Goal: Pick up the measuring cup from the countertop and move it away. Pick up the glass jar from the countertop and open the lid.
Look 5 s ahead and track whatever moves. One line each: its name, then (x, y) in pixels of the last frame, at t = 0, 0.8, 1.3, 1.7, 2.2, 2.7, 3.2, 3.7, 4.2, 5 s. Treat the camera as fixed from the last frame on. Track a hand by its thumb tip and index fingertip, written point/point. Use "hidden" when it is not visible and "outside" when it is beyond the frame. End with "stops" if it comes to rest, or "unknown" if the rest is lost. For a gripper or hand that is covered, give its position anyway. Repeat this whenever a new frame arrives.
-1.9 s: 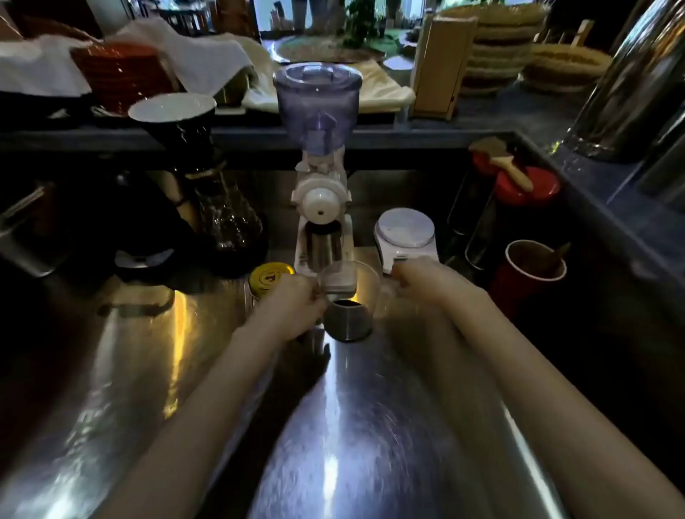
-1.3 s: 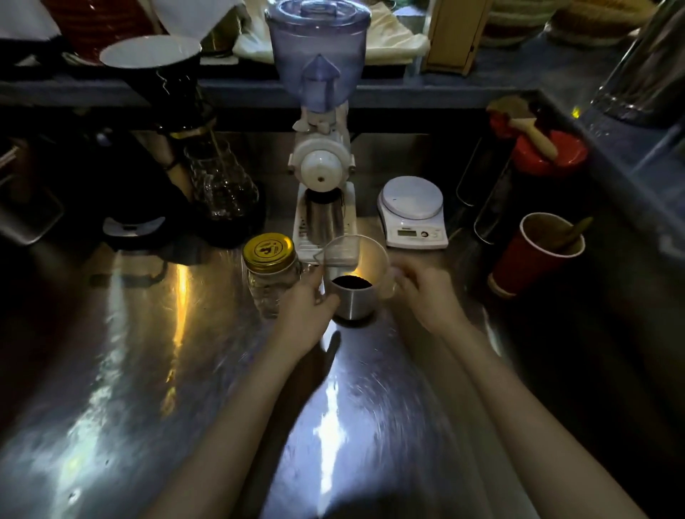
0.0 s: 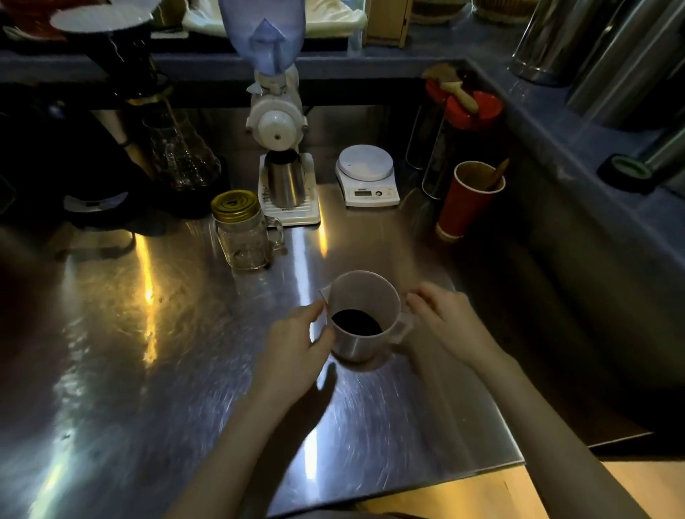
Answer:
glass jar with handle: (243, 239) (243, 239) (244, 242) (246, 285) (258, 330) (251, 330) (251, 316) (256, 311) (254, 312) (261, 316)
gold metal jar lid: (234, 204) (234, 204) (237, 209) (238, 245) (251, 295) (247, 296) (239, 248) (281, 276) (276, 270) (284, 273)
left hand: (330, 325)/(329, 298) (236, 250)/(199, 199) (243, 250)/(228, 233) (240, 291)/(226, 265) (253, 342)/(236, 317) (279, 331)/(243, 281) (280, 332)/(242, 285) (280, 335)/(238, 291) (286, 338)/(230, 284) (248, 331)/(240, 319)
right hand: (409, 295)/(402, 299) (287, 226)/(285, 223) (277, 227)/(277, 224) (278, 270)/(279, 262) (291, 308)/(295, 301) (241, 265)/(254, 265) (209, 259)/(224, 233) (290, 293)/(273, 256) (276, 281)/(260, 261) (264, 244)/(273, 278)

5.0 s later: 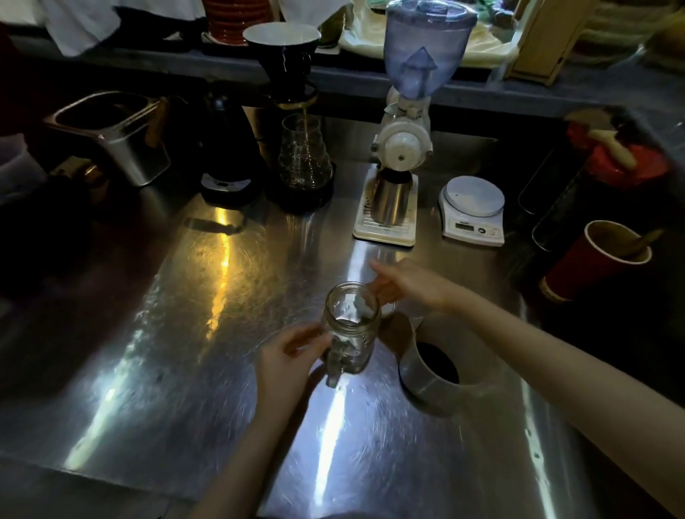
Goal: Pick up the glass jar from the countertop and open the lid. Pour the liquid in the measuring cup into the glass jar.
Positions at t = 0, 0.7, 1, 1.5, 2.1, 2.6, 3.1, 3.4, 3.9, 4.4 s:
translucent plastic measuring cup: (443, 361) (443, 361) (443, 357) (446, 333) (457, 261) (457, 257) (466, 241) (469, 234) (473, 231) (476, 226)
glass jar with handle: (350, 327) (355, 330) (356, 331) (360, 331) (386, 333) (392, 333) (401, 326) (406, 325) stops
gold metal jar lid: (377, 291) (385, 307) (385, 307) (385, 307) hidden hidden hidden hidden hidden hidden
left hand: (335, 339)/(330, 324) (318, 326)/(332, 327) (322, 324)/(342, 341) (330, 306)/(343, 325) (358, 291)/(357, 338) (365, 291)/(365, 339) (374, 286)/(379, 332) (382, 287)/(381, 324) stops
right hand: (367, 259)/(364, 292) (494, 299)/(477, 306) (494, 347)/(477, 374) (494, 308)/(479, 320) (458, 202)/(492, 236) (435, 203)/(479, 234) (430, 196)/(474, 226) (433, 190)/(460, 218) (435, 192)/(460, 220) (429, 191)/(455, 222)

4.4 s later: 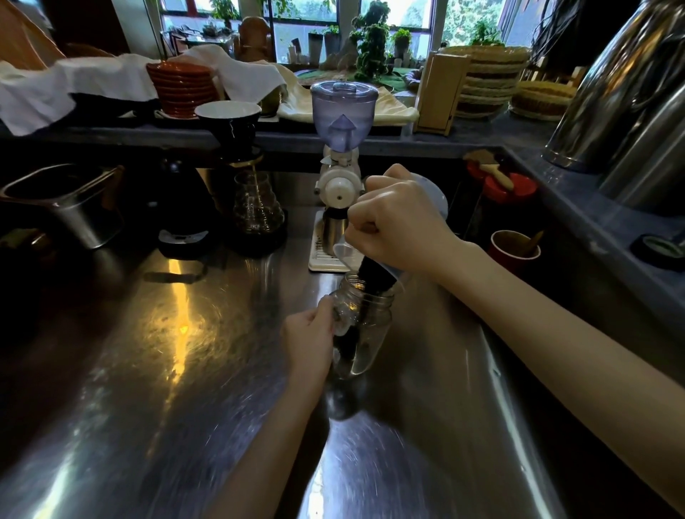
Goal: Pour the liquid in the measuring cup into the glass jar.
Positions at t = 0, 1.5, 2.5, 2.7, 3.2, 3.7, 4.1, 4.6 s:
translucent plastic measuring cup: (391, 234) (384, 227) (382, 217) (378, 214) (372, 217) (370, 267) (382, 291) (394, 328)
glass jar with handle: (360, 325) (359, 324) (358, 318) (357, 317) (354, 315) (342, 331) (331, 353) (319, 366)
left hand: (330, 297)/(338, 330) (330, 298)/(338, 331) (331, 288)/(344, 316) (328, 289)/(338, 318) (325, 290)/(338, 321) (319, 305)/(329, 331) (299, 322)/(307, 342) (304, 332)/(308, 341)
right hand: (352, 213)/(372, 232) (348, 221)/(366, 245) (338, 218)/(359, 244) (335, 220)/(358, 246) (340, 217)/(361, 245) (373, 220)/(389, 246) (409, 261)/(405, 268) (427, 320)/(423, 325)

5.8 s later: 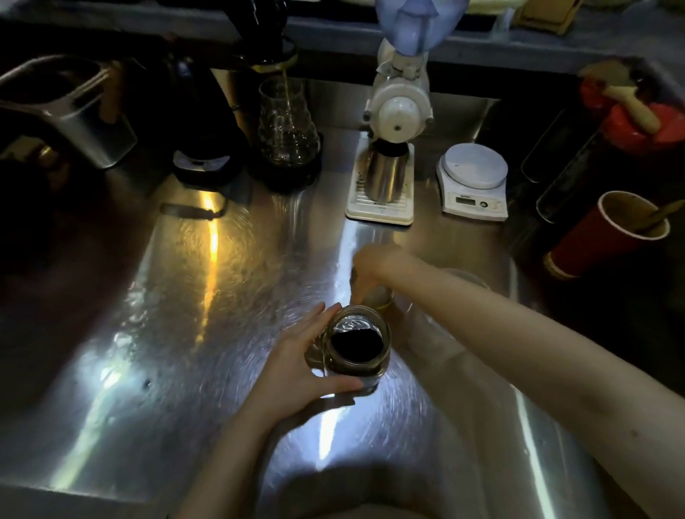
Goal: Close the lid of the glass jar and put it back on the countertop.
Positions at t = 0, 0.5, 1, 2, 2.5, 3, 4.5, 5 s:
glass jar with handle: (355, 350) (356, 350) (354, 358) (352, 360) (354, 359) (356, 359) (357, 228) (357, 228)
gold metal jar lid: (374, 294) (363, 260) (361, 329) (355, 345) (359, 341) (360, 333) (361, 196) (360, 194)
left hand: (366, 385)/(345, 305) (365, 386)/(345, 304) (365, 385)/(357, 317) (363, 383)/(350, 315) (359, 383)/(353, 319) (355, 387)/(316, 323) (355, 223)/(336, 219) (353, 225)/(334, 221)
right hand: (351, 301)/(362, 278) (345, 250)/(353, 245) (349, 361)/(375, 317) (367, 361)/(374, 339) (340, 366)/(363, 301) (388, 320)/(386, 326) (370, 188)/(379, 224) (379, 202)/(384, 226)

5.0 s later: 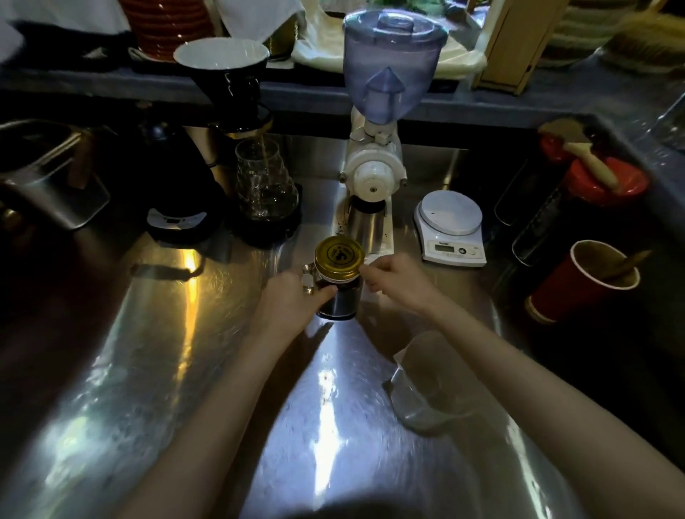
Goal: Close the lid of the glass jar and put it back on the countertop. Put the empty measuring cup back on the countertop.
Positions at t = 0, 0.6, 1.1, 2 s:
translucent plastic measuring cup: (433, 384) (433, 384) (437, 380) (403, 291)
left hand: (333, 288)/(314, 283) (380, 395)/(377, 363) (418, 404)/(405, 365) (399, 309)/(384, 295)
right hand: (359, 264)/(365, 285) (513, 391)/(499, 371) (491, 388)/(484, 387) (450, 295)/(440, 291)

